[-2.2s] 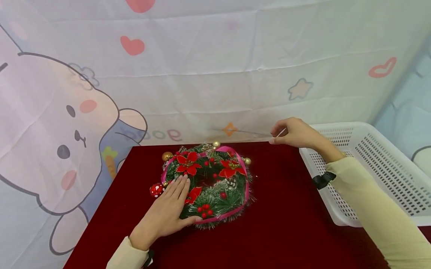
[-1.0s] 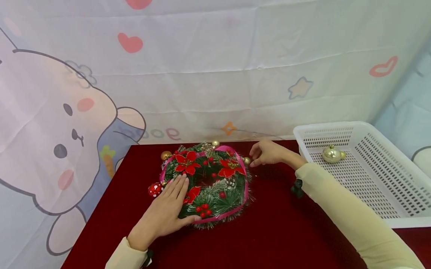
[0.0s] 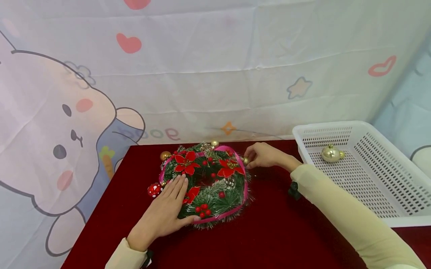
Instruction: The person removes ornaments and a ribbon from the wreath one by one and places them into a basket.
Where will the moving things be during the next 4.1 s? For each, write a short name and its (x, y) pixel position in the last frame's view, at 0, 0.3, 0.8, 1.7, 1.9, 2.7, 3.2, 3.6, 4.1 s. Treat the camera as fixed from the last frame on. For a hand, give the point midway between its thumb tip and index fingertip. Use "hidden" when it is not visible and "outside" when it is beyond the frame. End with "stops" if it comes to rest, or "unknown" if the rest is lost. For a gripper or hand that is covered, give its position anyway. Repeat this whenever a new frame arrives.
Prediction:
small gold ball ornament: (245, 161) (245, 160) (246, 157) (240, 151) (239, 150) (234, 146) (231, 144) (238, 138) hidden
right hand: (242, 162) (243, 162) (243, 159) (238, 152) (236, 151) (230, 149) (227, 147) (233, 139) unknown

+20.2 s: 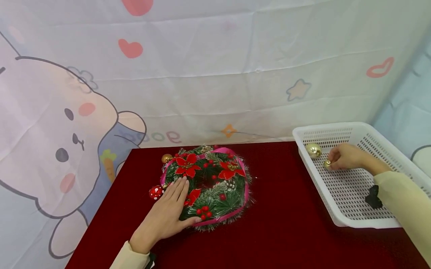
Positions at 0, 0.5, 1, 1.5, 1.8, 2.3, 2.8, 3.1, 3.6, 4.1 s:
small gold ball ornament: (327, 164) (327, 166) (332, 178) stops
right hand: (321, 165) (321, 166) (318, 159) (298, 151) (281, 152) (250, 149) (231, 150) (225, 152) (228, 155) (235, 167)

